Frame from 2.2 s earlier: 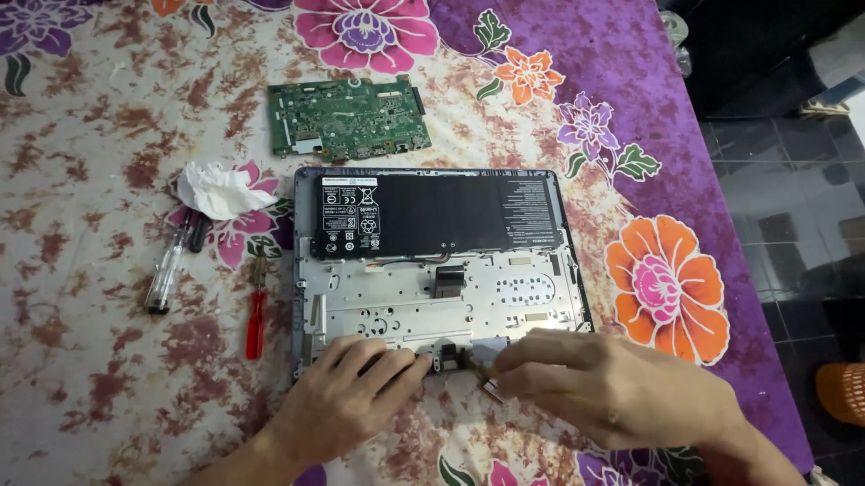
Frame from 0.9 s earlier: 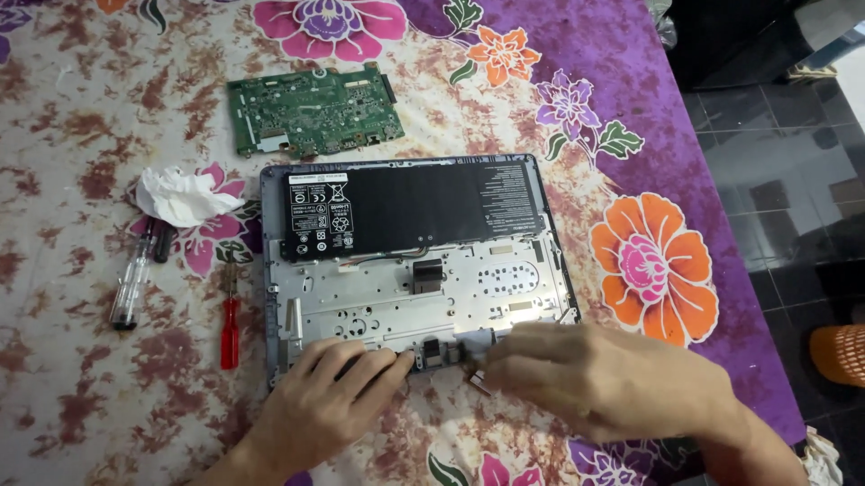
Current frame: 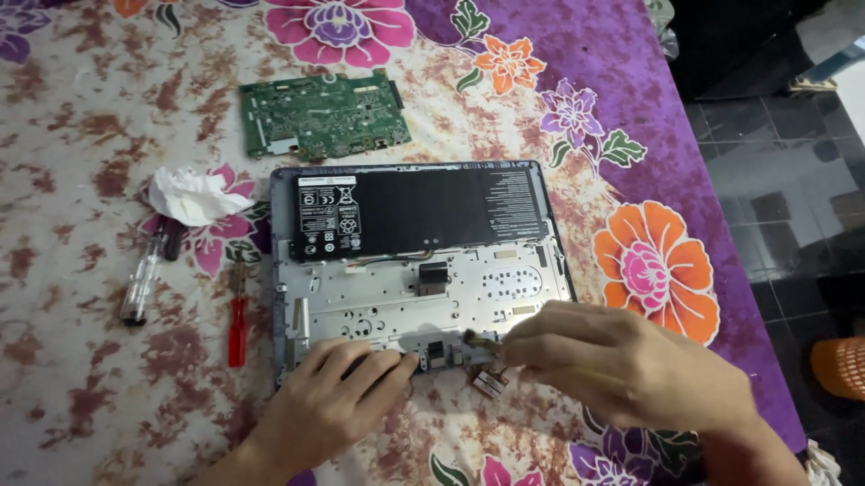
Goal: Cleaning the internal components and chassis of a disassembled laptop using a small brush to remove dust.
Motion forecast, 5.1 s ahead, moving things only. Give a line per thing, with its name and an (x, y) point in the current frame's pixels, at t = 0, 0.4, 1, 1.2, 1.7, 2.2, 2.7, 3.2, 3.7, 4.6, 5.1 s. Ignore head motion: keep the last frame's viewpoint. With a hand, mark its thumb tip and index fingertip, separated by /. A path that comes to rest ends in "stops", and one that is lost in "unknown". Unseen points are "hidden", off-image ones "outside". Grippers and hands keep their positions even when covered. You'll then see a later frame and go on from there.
small wooden-handled paintbrush: (543, 369) (494, 352) (451, 290) (493, 291) (461, 151) (423, 109) (427, 115) (602, 181) (512, 345) (451, 327) (436, 391)
green laptop motherboard: (324, 113) (324, 113) (324, 113) (324, 113) (327, 115) (328, 115) (333, 112) (397, 176) (442, 298) (446, 296) (448, 301)
left hand: (400, 383)/(410, 358) (398, 381)/(410, 358) (405, 382)/(408, 367) (412, 398)/(411, 368) (300, 155)/(268, 105) (276, 124)/(243, 84) (274, 90)/(262, 82) (299, 157)/(301, 155) (357, 284)/(347, 251) (357, 286)/(360, 245) (356, 289)/(366, 245)
right hand: (532, 378)/(509, 361) (474, 361)/(455, 355) (442, 308)/(412, 308) (481, 302)/(459, 295) (454, 180)/(430, 172) (394, 118)/(403, 113) (395, 136)/(401, 118) (571, 181)/(530, 170) (495, 359)/(468, 348) (430, 340)/(412, 328) (423, 399)/(407, 400)

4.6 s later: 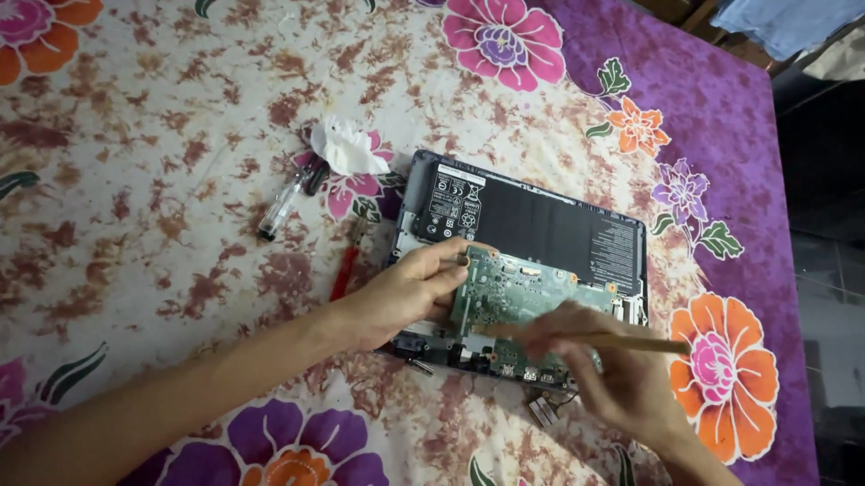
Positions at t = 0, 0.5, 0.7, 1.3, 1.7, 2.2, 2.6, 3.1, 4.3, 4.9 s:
small wooden-handled paintbrush: (574, 337) (553, 388) (578, 377) (581, 379) (563, 398) (579, 354) (597, 345) (600, 342) (607, 380) (600, 390)
green laptop motherboard: (532, 313) (535, 318) (536, 318) (539, 320) (540, 320) (541, 323) (542, 323) (550, 327) (551, 337) (549, 339)
left hand: (464, 274)/(467, 239) (464, 276)/(475, 241) (466, 277)/(487, 248) (468, 275)/(497, 260) (466, 276)/(496, 258) (468, 279)/(497, 263) (465, 278)/(492, 253) (468, 288)/(500, 267) (472, 289)/(505, 276) (472, 294)/(498, 279)
right hand: (551, 342)/(532, 326) (542, 391)/(518, 388) (550, 379)/(532, 373) (557, 385)/(539, 371) (555, 404)/(535, 388) (557, 360)/(544, 346) (580, 349)/(553, 331) (589, 344)/(559, 337) (590, 384)/(567, 366) (579, 374)/(563, 354)

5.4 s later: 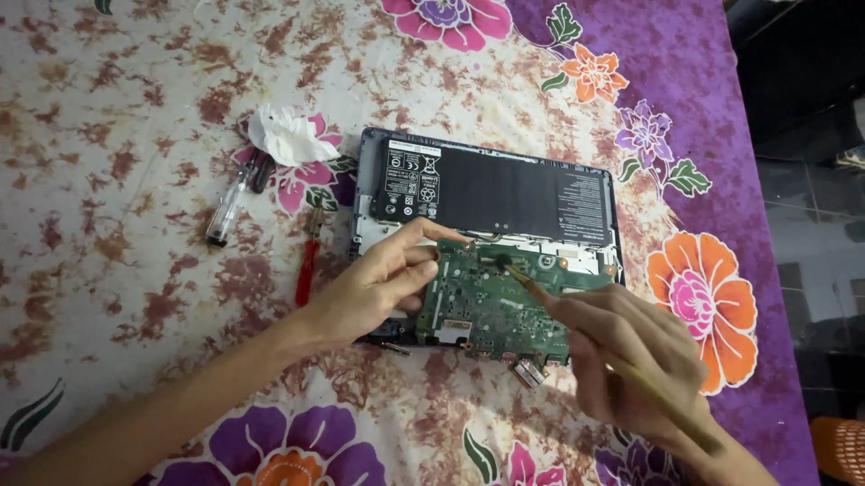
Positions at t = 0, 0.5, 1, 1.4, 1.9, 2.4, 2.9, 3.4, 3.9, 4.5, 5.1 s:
small wooden-handled paintbrush: (605, 354) (613, 335) (648, 351) (650, 344) (689, 362) (694, 376) (722, 362) (729, 342) (745, 330) (740, 329) (728, 334)
green laptop motherboard: (516, 300) (514, 299) (514, 302) (512, 302) (510, 304) (508, 306) (495, 305) (488, 304) stops
left hand: (438, 266)/(464, 247) (439, 264)/(468, 248) (439, 266)/(468, 246) (439, 265)/(471, 246) (435, 268)/(467, 246) (433, 265)/(458, 247) (423, 262)/(445, 246) (416, 263)/(436, 246) (409, 262)/(430, 244) stops
right hand: (572, 321)/(550, 320) (586, 312)/(570, 307) (620, 327)/(600, 317) (626, 324)/(608, 312) (660, 337)/(635, 336) (672, 355)/(644, 342) (704, 344)/(667, 334) (725, 332)/(683, 326) (742, 316)/(698, 317) (739, 317)/(693, 318) (728, 324)/(686, 322)

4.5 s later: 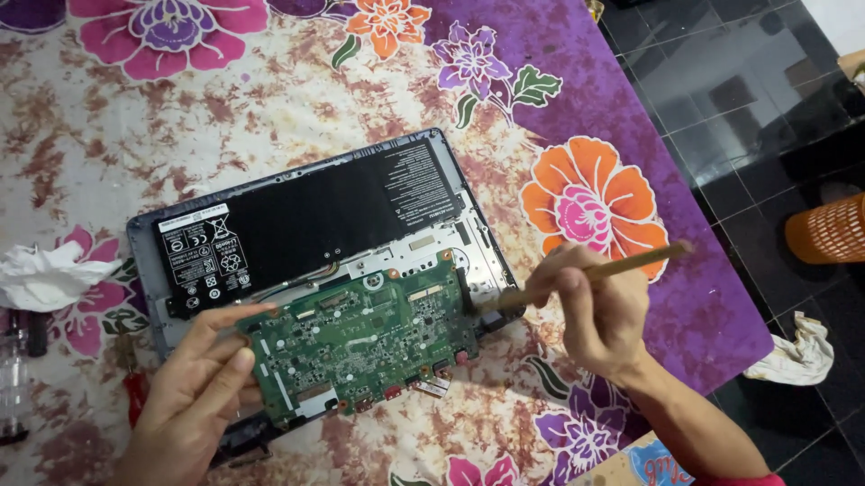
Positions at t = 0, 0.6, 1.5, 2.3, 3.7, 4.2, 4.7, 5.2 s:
small wooden-handled paintbrush: (581, 278) (576, 285) (568, 287) (574, 284) (556, 299) (546, 296) (527, 301) (542, 300)
right hand: (571, 269)/(539, 280) (569, 278)/(537, 286) (575, 274)/(534, 291) (577, 280)/(534, 282) (544, 300)/(516, 300) (540, 290)/(511, 305) (525, 289)/(509, 316) (534, 301)/(506, 310)

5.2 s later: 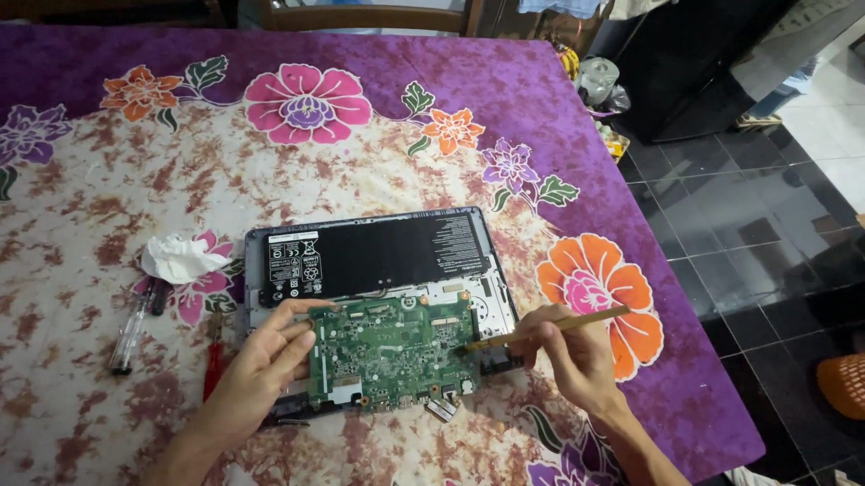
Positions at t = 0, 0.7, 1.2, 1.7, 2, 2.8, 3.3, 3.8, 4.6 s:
small wooden-handled paintbrush: (545, 329) (511, 360) (493, 366) (470, 404) (451, 407) (403, 421) (393, 418) (400, 422) (428, 436)
right hand: (539, 327)/(517, 336) (506, 359)/(483, 367) (493, 370)/(467, 372) (457, 410)/(435, 414) (439, 413)/(416, 410) (382, 422)/(365, 410) (367, 435)/(360, 420) (374, 431)/(356, 421) (406, 436)/(397, 435)

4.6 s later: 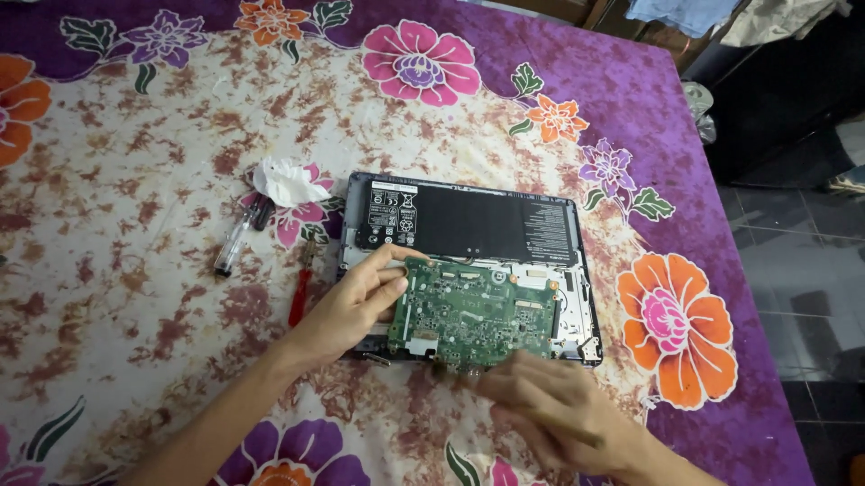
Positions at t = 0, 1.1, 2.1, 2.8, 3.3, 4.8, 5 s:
small wooden-handled paintbrush: (520, 405) (553, 420) (600, 408) (615, 411) (567, 442) (574, 442) (588, 442)
left hand: (407, 281)/(429, 262) (406, 280)/(429, 263) (409, 279)/(430, 265) (408, 280)/(430, 261) (417, 292)/(440, 276) (417, 297)/(437, 268) (418, 297)/(438, 268)
right hand: (500, 399)/(485, 397) (526, 419)/(508, 408) (582, 402)/(567, 396) (599, 408)/(576, 405) (550, 452)/(553, 431) (568, 462)/(561, 434) (585, 458)/(570, 434)

